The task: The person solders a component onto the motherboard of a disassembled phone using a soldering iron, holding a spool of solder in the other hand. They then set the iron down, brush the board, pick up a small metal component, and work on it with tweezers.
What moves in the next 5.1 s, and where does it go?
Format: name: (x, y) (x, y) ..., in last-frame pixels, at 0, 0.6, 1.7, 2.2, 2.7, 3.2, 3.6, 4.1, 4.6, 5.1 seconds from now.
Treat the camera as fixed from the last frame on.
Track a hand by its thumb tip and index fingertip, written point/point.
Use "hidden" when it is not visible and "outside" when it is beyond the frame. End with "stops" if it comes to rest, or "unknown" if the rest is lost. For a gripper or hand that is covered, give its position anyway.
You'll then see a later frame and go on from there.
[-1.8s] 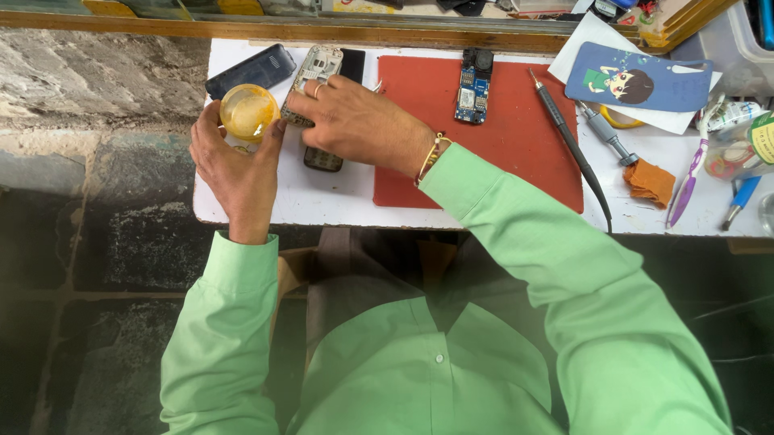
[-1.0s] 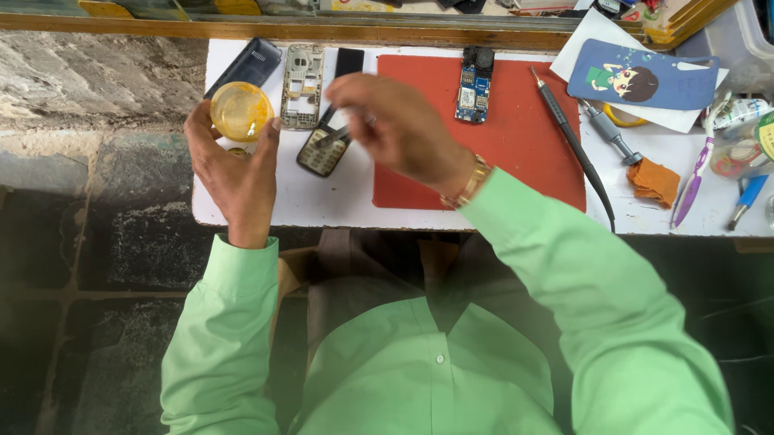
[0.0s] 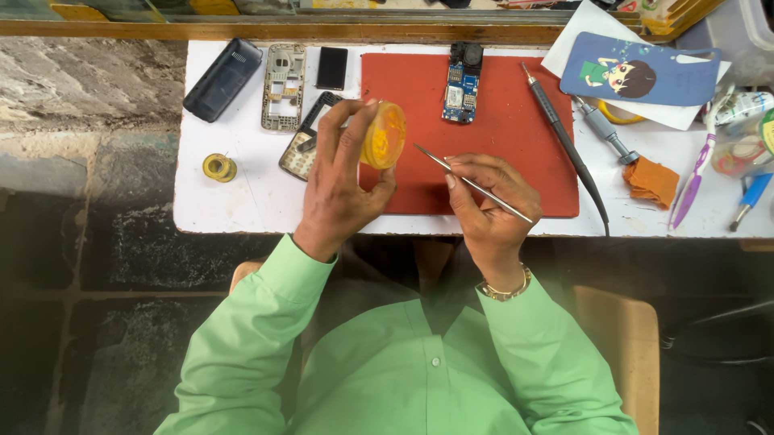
yellow flux container: (382, 134) (395, 144) (207, 119) (218, 129) (231, 125) stops
straight metal tweezers: (474, 185) (461, 178) (548, 181) (553, 185) (552, 188) (525, 198) (515, 204) (510, 211) stops
left hand: (385, 166)/(372, 102) (389, 175)/(394, 113) (241, 135)/(176, 108) (245, 142)/(182, 117) (310, 160)/(279, 137) (450, 171)/(447, 154) (448, 175)/(446, 164) stops
right hand: (452, 174)/(455, 163) (443, 169)/(445, 158) (542, 175)/(545, 172) (547, 179)/(552, 176) (541, 182)/(548, 178) (503, 191)/(512, 181) (499, 193)/(504, 185) (495, 200)/(497, 194) stops

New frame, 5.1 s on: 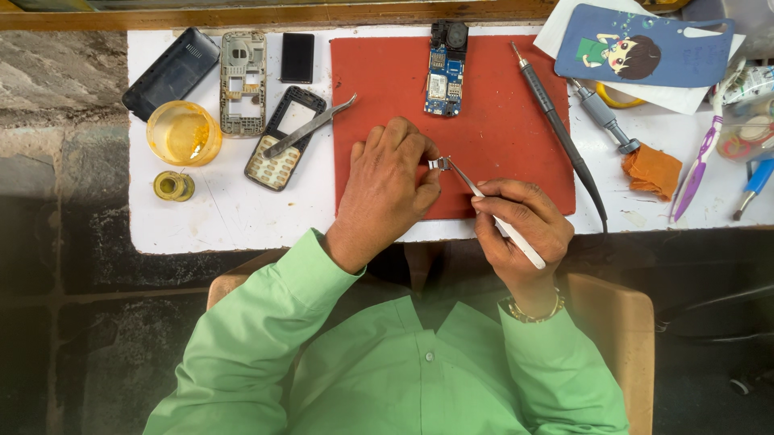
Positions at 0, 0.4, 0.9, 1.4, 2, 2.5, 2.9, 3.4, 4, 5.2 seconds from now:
straight metal tweezers: (496, 215) (502, 215) (502, 207) (500, 208) (497, 214) (496, 215) (494, 216) (494, 210) (495, 211) (552, 199)
left hand: (434, 175)/(429, 161) (433, 176)/(430, 161) (433, 175)/(429, 160) (433, 175)/(428, 162) (433, 176)/(428, 163) (433, 176)/(428, 163) (433, 176)/(428, 162) (433, 176)/(428, 163) (433, 175)/(428, 164) (436, 165)/(438, 147)
right hand: (483, 203)/(482, 199) (484, 201)/(489, 197) (482, 193)/(489, 187) (481, 195)/(488, 188) (481, 200)/(487, 194) (481, 200)/(486, 196) (481, 202)/(485, 199) (479, 196)/(486, 193) (479, 197)/(485, 194) (543, 188)/(541, 178)

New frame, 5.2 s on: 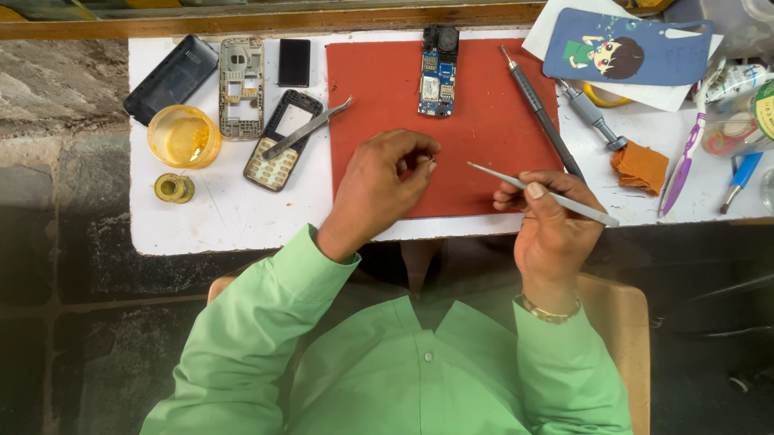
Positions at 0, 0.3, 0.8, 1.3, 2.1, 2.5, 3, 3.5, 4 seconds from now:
straight metal tweezers: (543, 195) (534, 176) (522, 183) (495, 194) (492, 194) (491, 194) (489, 193) (504, 182) hidden
small metal SIM holder: (429, 158) (428, 152) (421, 149) (417, 146) (417, 146) (418, 147) (421, 149) (434, 167) (426, 163)
left hand: (430, 164)/(432, 146) (427, 152)/(428, 144) (419, 147)/(417, 138) (414, 143)/(406, 129) (414, 142)/(406, 127) (414, 143)/(407, 128) (417, 145)/(409, 130) (430, 167)/(430, 159) (442, 172)/(436, 151)
right hand: (535, 184)/(532, 175) (527, 178)/(524, 162) (501, 177)/(510, 165) (472, 184)/(483, 172) (469, 185)/(479, 174) (468, 184)/(479, 172) (467, 184)/(478, 172) (476, 171)/(474, 158) (248, 129)/(241, 109)

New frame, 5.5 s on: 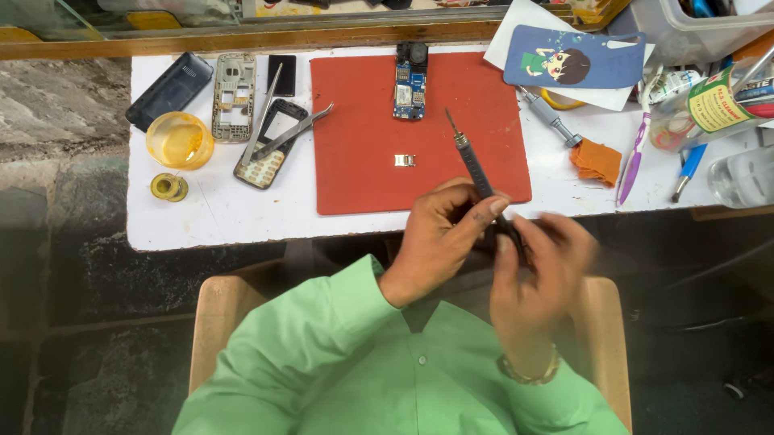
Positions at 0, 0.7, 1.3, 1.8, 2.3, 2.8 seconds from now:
soldering iron: (478, 175) (545, 220) (524, 213) (533, 178) (535, 131) (533, 131)
left hand: (504, 202)/(506, 211) (477, 242)/(465, 237) (402, 167)/(400, 160) (404, 168)/(401, 161) (403, 167)/(401, 161) (405, 160)/(405, 157)
right hand: (501, 246)/(512, 234) (597, 271)/(547, 228) (531, 217)/(524, 199) (533, 175)/(530, 165) (524, 114)/(524, 113) (523, 115)/(521, 114)

